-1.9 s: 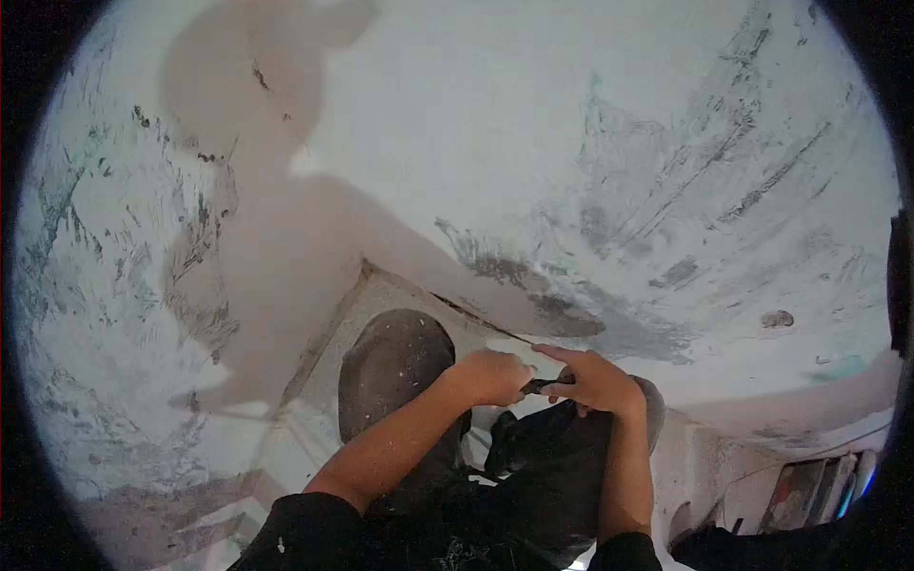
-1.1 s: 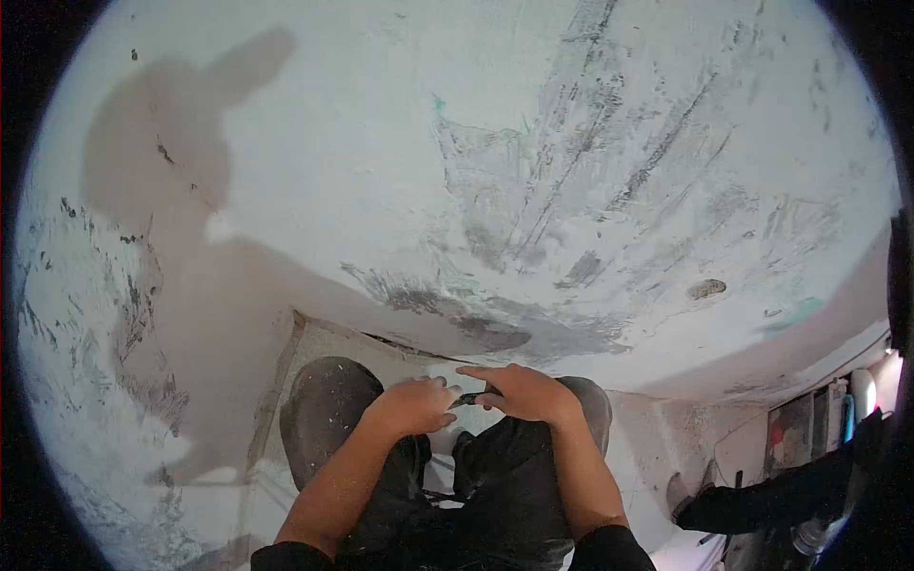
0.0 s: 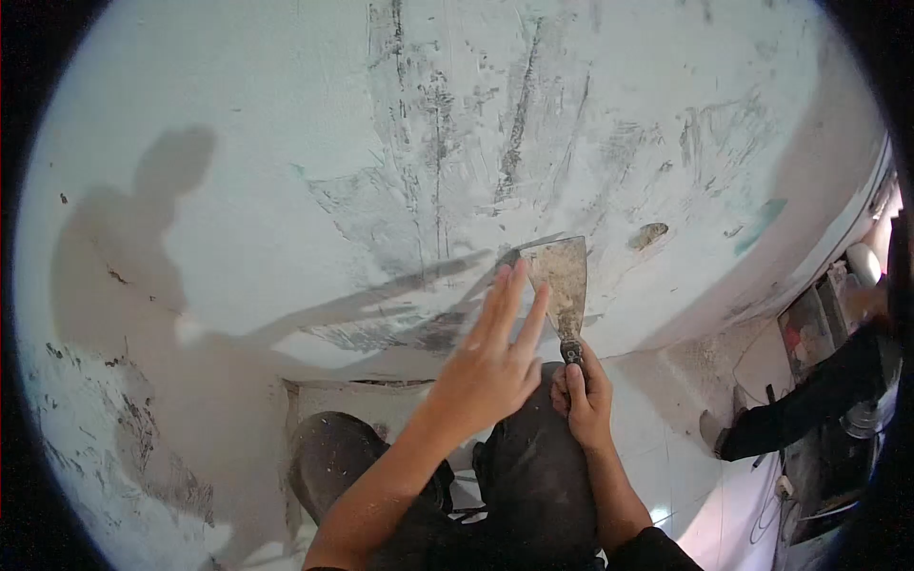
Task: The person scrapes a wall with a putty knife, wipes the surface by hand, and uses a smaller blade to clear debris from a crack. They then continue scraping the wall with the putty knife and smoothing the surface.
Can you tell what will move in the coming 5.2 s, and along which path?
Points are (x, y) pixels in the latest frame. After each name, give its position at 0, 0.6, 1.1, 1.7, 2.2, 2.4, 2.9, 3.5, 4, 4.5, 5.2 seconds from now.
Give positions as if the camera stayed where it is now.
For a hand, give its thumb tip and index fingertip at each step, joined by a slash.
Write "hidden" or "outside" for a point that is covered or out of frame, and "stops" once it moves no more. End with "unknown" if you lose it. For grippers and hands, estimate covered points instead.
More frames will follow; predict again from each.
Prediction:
putty knife with black handle: (566, 307) (565, 307) (564, 301) (565, 302) (543, 297) (531, 314) (525, 316) (520, 318) (522, 323) (525, 322) (528, 317)
left hand: (538, 357)/(549, 289) (543, 348)/(542, 280) (543, 342)/(542, 275) (545, 342)/(542, 276) (519, 339)/(530, 268) (487, 351)/(504, 293) (481, 315)/(457, 276) (493, 307)/(500, 308) (497, 315)/(468, 260) (492, 318)/(477, 268) (465, 306)/(469, 289)
right hand: (567, 368)/(565, 338) (572, 362)/(567, 336) (572, 353)/(564, 331) (572, 351)/(567, 327) (551, 350)/(539, 341) (546, 372)/(555, 336) (539, 375)/(549, 332) (534, 377)/(546, 328) (534, 382)/(551, 330) stops

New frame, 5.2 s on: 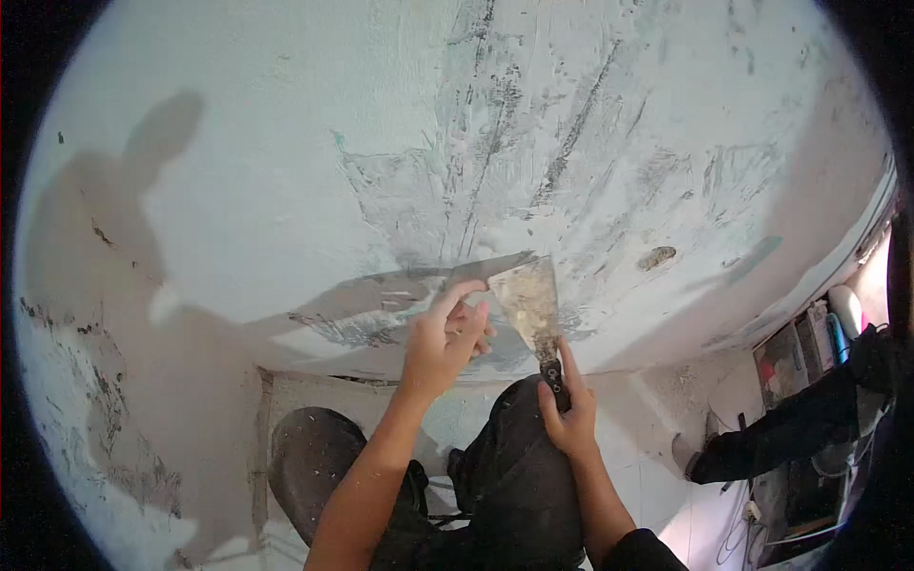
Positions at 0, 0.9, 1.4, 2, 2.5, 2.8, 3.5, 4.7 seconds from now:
putty knife with black handle: (538, 325) (530, 326) (531, 320) (532, 320) (531, 322) (531, 328) (574, 323) (571, 317)
left hand: (486, 308)/(488, 292) (498, 300)/(499, 309) (499, 294)/(499, 304) (498, 294)/(499, 306) (499, 295)/(498, 308) (499, 296)/(496, 313) (551, 289)/(557, 297) (548, 287)/(552, 294)
right hand: (543, 386)/(564, 339) (533, 385)/(556, 335) (533, 379)/(556, 331) (533, 384)/(557, 331) (533, 384)/(556, 331) (532, 385)/(556, 330) (564, 378)/(589, 336) (563, 373)/(583, 336)

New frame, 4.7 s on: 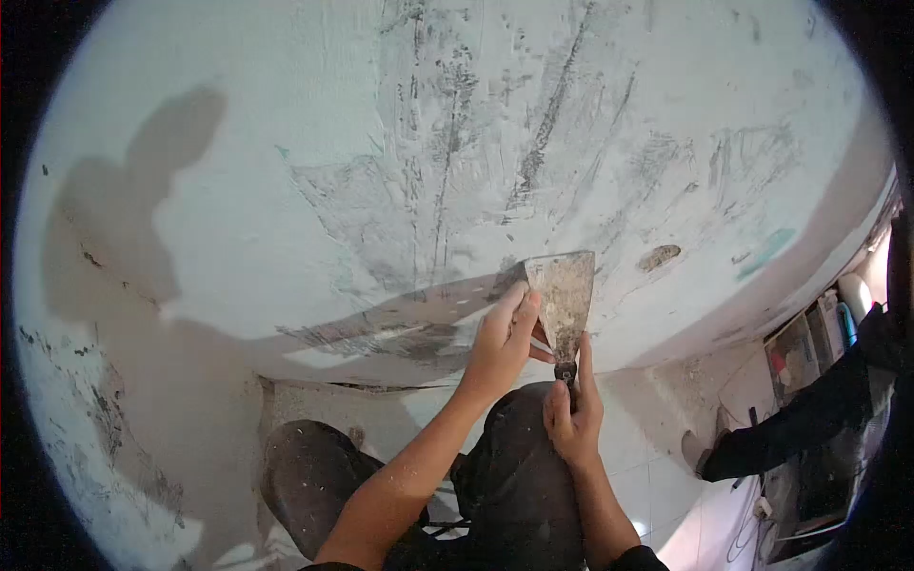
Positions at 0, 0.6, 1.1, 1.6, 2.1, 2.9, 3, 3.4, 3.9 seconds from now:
putty knife with black handle: (564, 325) (563, 331) (563, 328) (558, 329) (562, 330) (562, 329) (562, 348) (466, 374) (601, 297)
left hand: (534, 295)/(541, 301) (533, 293)/(544, 304) (532, 296)/(541, 311) (523, 299)/(533, 318) (534, 297)/(541, 311) (532, 298)/(542, 311) (528, 308)/(532, 319) (383, 329)/(423, 333) (277, 335)/(306, 341)
right hand: (557, 385)/(579, 343) (559, 386)/(584, 341) (557, 390)/(579, 345) (553, 390)/(576, 343) (558, 384)/(584, 336) (555, 385)/(584, 339) (547, 394)/(583, 346) (498, 415)/(499, 385) (491, 312)/(493, 307)

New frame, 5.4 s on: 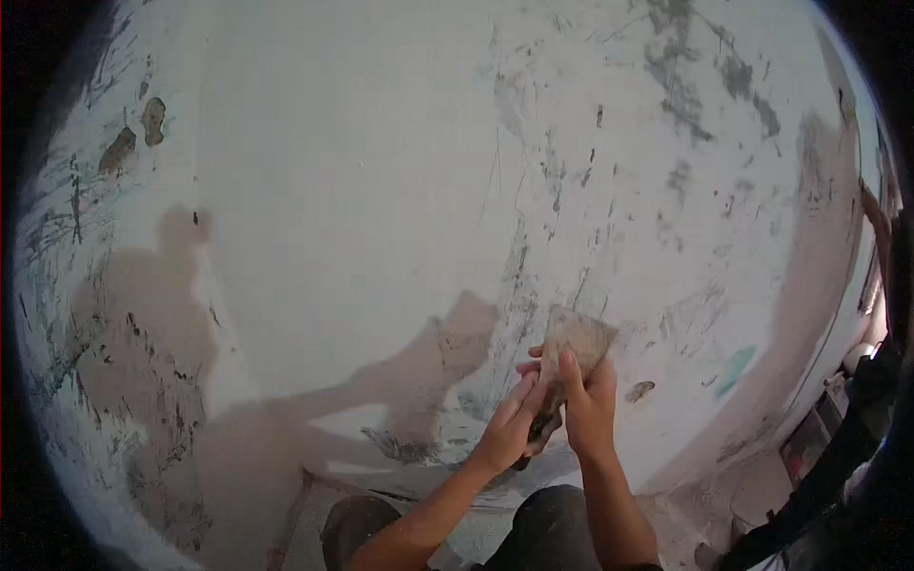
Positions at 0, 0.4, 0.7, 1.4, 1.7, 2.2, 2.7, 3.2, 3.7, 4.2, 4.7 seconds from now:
putty knife with black handle: (561, 378) (558, 305) (561, 300) (558, 298) (551, 301) (541, 304) (544, 301) (536, 298) (537, 290) (535, 289) (534, 301)
left hand: (534, 378)/(557, 387) (551, 291)/(566, 324) (555, 283)/(571, 302) (552, 281)/(568, 307) (546, 283)/(561, 310) (537, 279)/(551, 310) (540, 278)/(551, 305) (538, 272)/(546, 278) (541, 268)/(548, 282) (536, 264)/(548, 286) (531, 280)/(545, 303)
right hand: (564, 354)/(561, 336) (553, 238)/(559, 236) (549, 231)/(554, 234) (548, 230)/(551, 235) (547, 231)/(548, 237) (546, 227)/(549, 233) (545, 226)/(546, 233) (547, 223)/(548, 229) (552, 216)/(553, 224) (552, 210)/(551, 219) (544, 226)/(545, 233)

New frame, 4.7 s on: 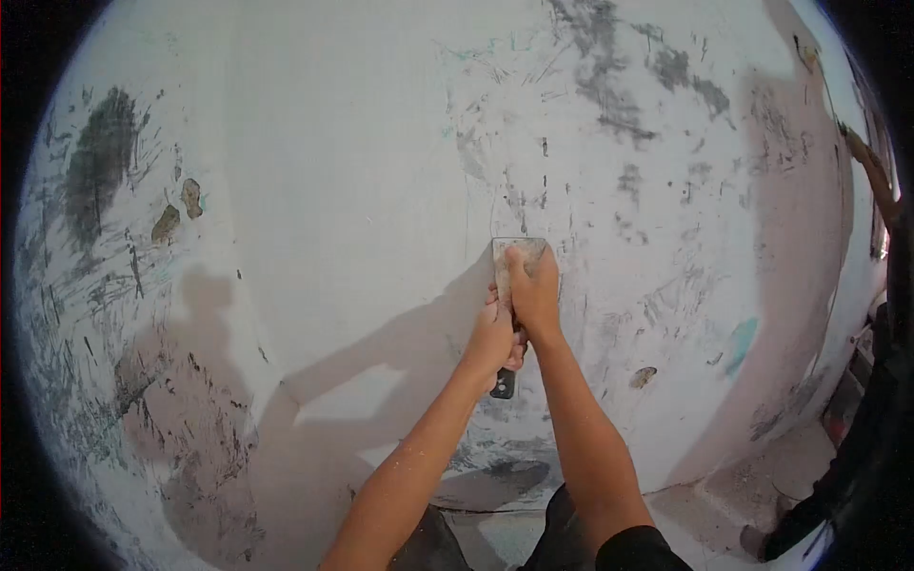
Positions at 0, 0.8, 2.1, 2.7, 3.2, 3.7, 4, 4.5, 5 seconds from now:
putty knife with black handle: (513, 307) (509, 288) (508, 486) (530, 378) (531, 293) (532, 287) (527, 284) (531, 289) (531, 291)
left hand: (506, 291)/(520, 307) (506, 276)/(517, 284) (499, 468)/(503, 470) (471, 382)/(461, 346) (513, 283)/(517, 241) (517, 272)/(516, 231) (511, 269)/(514, 229) stops
right hand: (512, 247)/(516, 252) (509, 228)/(510, 235) (502, 517)/(507, 516) (530, 418)/(543, 383) (530, 329)/(546, 291) (537, 331)/(544, 298) (532, 330)/(539, 296) (550, 339)/(577, 299) (603, 376)/(626, 339)

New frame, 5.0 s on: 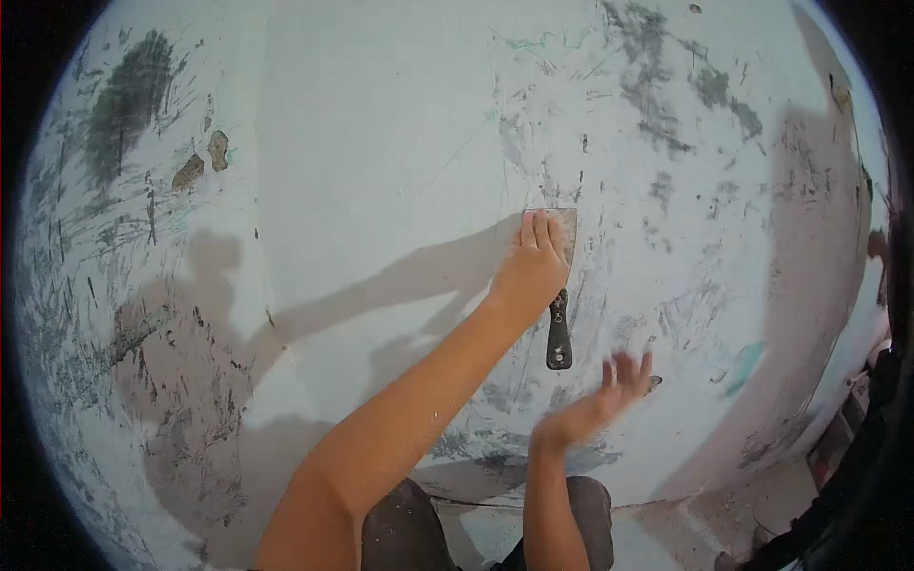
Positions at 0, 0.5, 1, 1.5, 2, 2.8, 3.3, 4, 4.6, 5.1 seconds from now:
putty knife with black handle: (556, 283) (554, 285) (554, 276) (554, 272) (560, 277) (564, 246) (563, 286) (506, 484) (533, 373) (535, 374)
left hand: (539, 253)/(545, 217) (540, 260)/(552, 223) (543, 252)/(560, 214) (551, 247)/(567, 210) (559, 254)/(570, 215) (553, 227)/(565, 188) (557, 266)/(572, 226) (507, 471)/(520, 442) (547, 380)/(544, 371) (546, 381)/(543, 370)
right hand: (621, 371)/(645, 339) (591, 347)/(609, 313) (564, 329)/(574, 303) (581, 343)/(607, 307) (603, 349)/(617, 310) (602, 291)/(622, 261) (611, 355)/(627, 319) (514, 508)/(519, 488) (549, 413)/(552, 389) (557, 410)/(554, 389)

